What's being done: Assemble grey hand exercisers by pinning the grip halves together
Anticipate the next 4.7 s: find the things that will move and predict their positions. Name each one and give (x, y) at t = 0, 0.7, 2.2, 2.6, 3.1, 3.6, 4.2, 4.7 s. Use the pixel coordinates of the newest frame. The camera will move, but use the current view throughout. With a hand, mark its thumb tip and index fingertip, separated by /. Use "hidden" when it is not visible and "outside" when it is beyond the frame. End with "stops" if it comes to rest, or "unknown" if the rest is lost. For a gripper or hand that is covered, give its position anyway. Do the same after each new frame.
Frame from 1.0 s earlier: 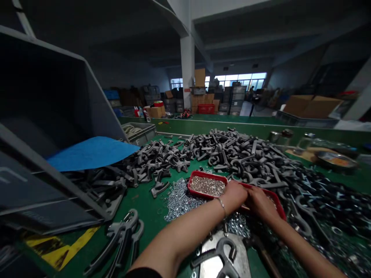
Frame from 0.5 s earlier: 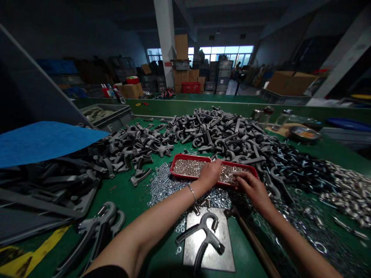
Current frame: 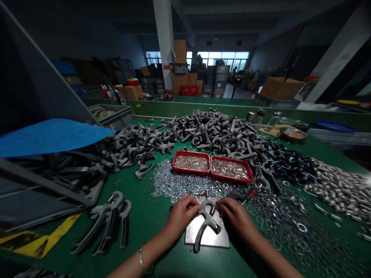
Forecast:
red-handled screwdriver: (251, 195) (251, 195) (253, 191) (266, 184) hidden hidden (254, 191) (254, 191)
left hand: (200, 206)/(198, 210) (208, 210)/(207, 214) (198, 222)/(201, 208) (201, 229)/(197, 217) (185, 167)/(185, 169) (183, 160)/(183, 161) (204, 214)/(201, 215) (203, 218)/(203, 217)
right hand: (220, 206)/(217, 207) (218, 206)/(215, 209) (246, 190)/(251, 198) (250, 185)/(251, 190) (243, 176)/(246, 177) (200, 166)/(201, 166) (207, 182)/(208, 185) (213, 216)/(213, 220)

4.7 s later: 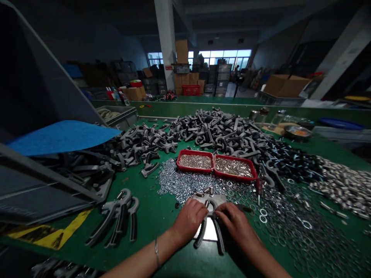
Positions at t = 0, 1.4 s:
left hand: (208, 214)/(208, 213) (194, 161)/(193, 157)
right hand: (217, 212)/(217, 216) (260, 228)/(261, 228)

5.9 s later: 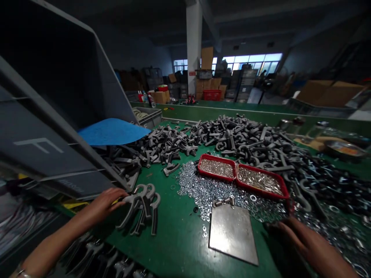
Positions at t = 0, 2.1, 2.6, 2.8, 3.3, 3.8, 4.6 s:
wooden-handled hammer: (284, 239) (299, 266) stops
grey and black grip half: (170, 169) (170, 169) (170, 169) (172, 168) (181, 165) (236, 236) (223, 219)
metal coil spring: hidden (237, 245) (245, 240) (248, 238) (254, 234) (261, 242) (221, 207)
left hand: (127, 199)/(129, 194) (235, 242)/(232, 240) (204, 217)/(205, 210) (174, 172)/(173, 170) (176, 165)/(178, 158) (242, 237)/(238, 229) (230, 209)/(228, 217)
right hand: (269, 222)/(267, 222) (242, 243)/(240, 245) unknown

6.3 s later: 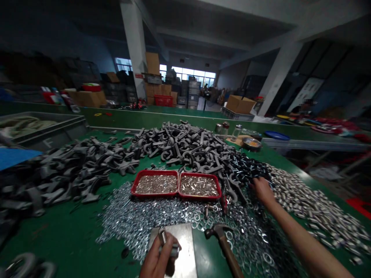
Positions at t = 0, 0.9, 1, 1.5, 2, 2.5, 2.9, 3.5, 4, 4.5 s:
grey and black grip half: (170, 250) outside outside outside outside outside outside outside outside outside
metal coil spring: (163, 237) (160, 271) (164, 274) outside (153, 275) outside outside outside (164, 261) (162, 253)
black adjustment knob screw: (254, 183) outside outside outside outside outside outside outside outside outside
left hand: (175, 234)/(178, 242) outside outside outside outside outside outside outside (173, 265)/(171, 276) (168, 256)/(170, 261)
right hand: (252, 183)/(252, 181) outside outside outside outside outside outside outside outside outside

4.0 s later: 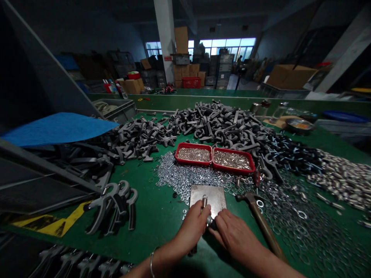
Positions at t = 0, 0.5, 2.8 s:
wooden-handled hammer: (262, 225) (262, 225) (246, 220)
grey and black grip half: (204, 221) (207, 215) (204, 201)
metal coil spring: (205, 202) (203, 198) (213, 196)
black adjustment knob screw: (213, 224) (216, 217) (205, 209)
left hand: (212, 205)/(210, 212) (208, 199)/(209, 204) (204, 188)/(204, 191)
right hand: (211, 230)/(214, 229) (211, 226)/(216, 222) (245, 227)/(244, 221)

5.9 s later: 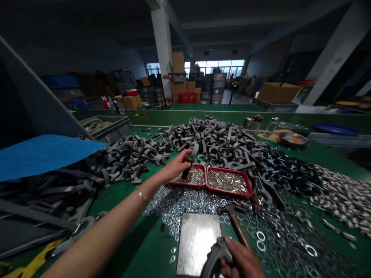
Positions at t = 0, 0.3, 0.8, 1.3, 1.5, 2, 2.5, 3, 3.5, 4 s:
wooden-handled hammer: (238, 229) (238, 229) (238, 229) (238, 229) (238, 229) (238, 229) (238, 229) (238, 229) (238, 229) (244, 249)
grey and black grip half: (214, 258) outside outside outside (211, 273) (202, 257) (202, 257) (202, 257) (204, 253) (205, 253)
grey hooked grip half: (191, 158) (191, 264) (199, 271) outside (205, 256) (193, 240) (193, 240) (193, 241) (198, 234) (198, 235)
metal coil spring: (223, 242) (215, 252) (214, 264) outside (215, 248) (207, 236) stops
left hand: (190, 166)/(194, 157) (196, 256)/(201, 266) (205, 274)/(208, 263) outside outside/(209, 249) (218, 179)/(218, 181) (216, 177)/(218, 177) (196, 218)/(196, 219) (198, 231)/(197, 233) (198, 235)/(197, 240)
right hand: (224, 241)/(217, 253) (212, 271)/(209, 262) outside outside (208, 256)/(205, 253) (224, 180)/(223, 183) (226, 177)/(225, 179) (212, 226)/(213, 235) (211, 224)/(214, 231) (225, 225)/(227, 221)

